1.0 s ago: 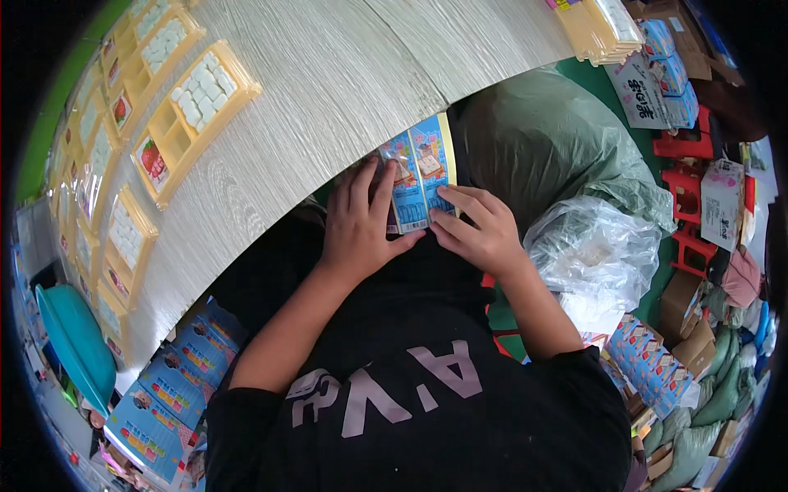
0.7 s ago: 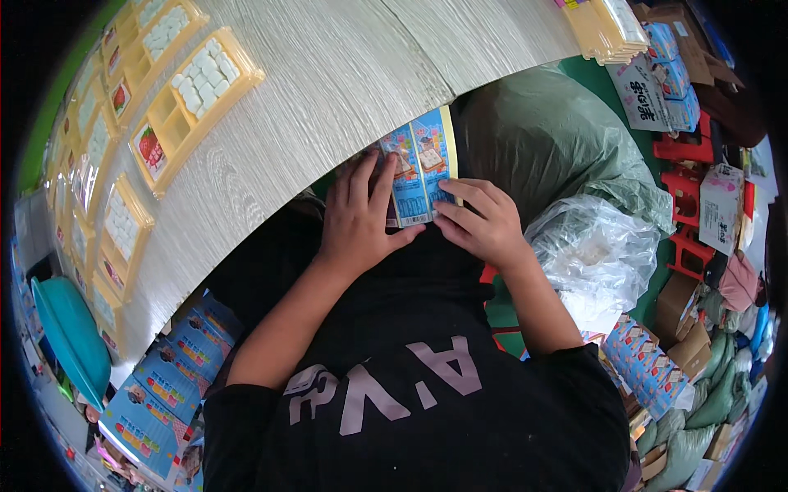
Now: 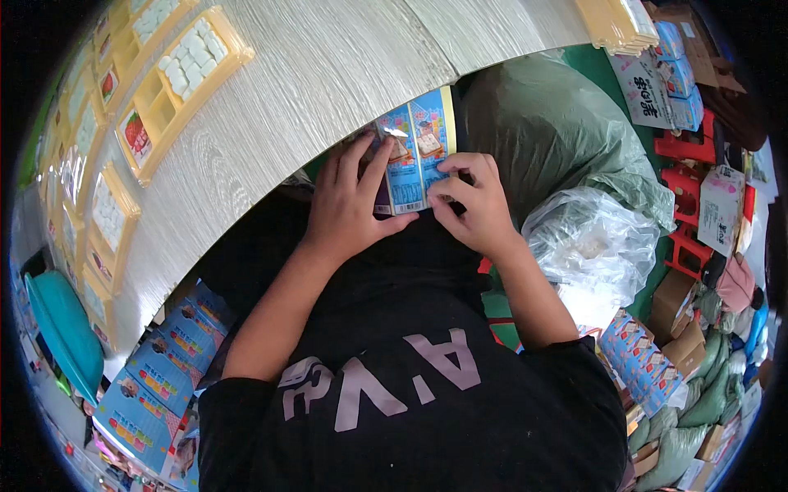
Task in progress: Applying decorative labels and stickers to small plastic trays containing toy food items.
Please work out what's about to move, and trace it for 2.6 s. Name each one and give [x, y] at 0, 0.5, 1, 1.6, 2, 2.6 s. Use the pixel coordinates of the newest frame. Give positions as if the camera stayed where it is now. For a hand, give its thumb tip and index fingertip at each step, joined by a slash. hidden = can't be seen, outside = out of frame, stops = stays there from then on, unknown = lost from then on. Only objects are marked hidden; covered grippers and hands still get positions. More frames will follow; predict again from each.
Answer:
sheet of blue and purple label stickers: [404, 153] [399, 141] [393, 139] [393, 139] [395, 143] [399, 146]
left hand: [405, 214]/[390, 141] [376, 193]/[343, 139] [389, 197]/[386, 205] [397, 194]/[406, 196] [400, 195]/[408, 198] [393, 191]/[397, 211]

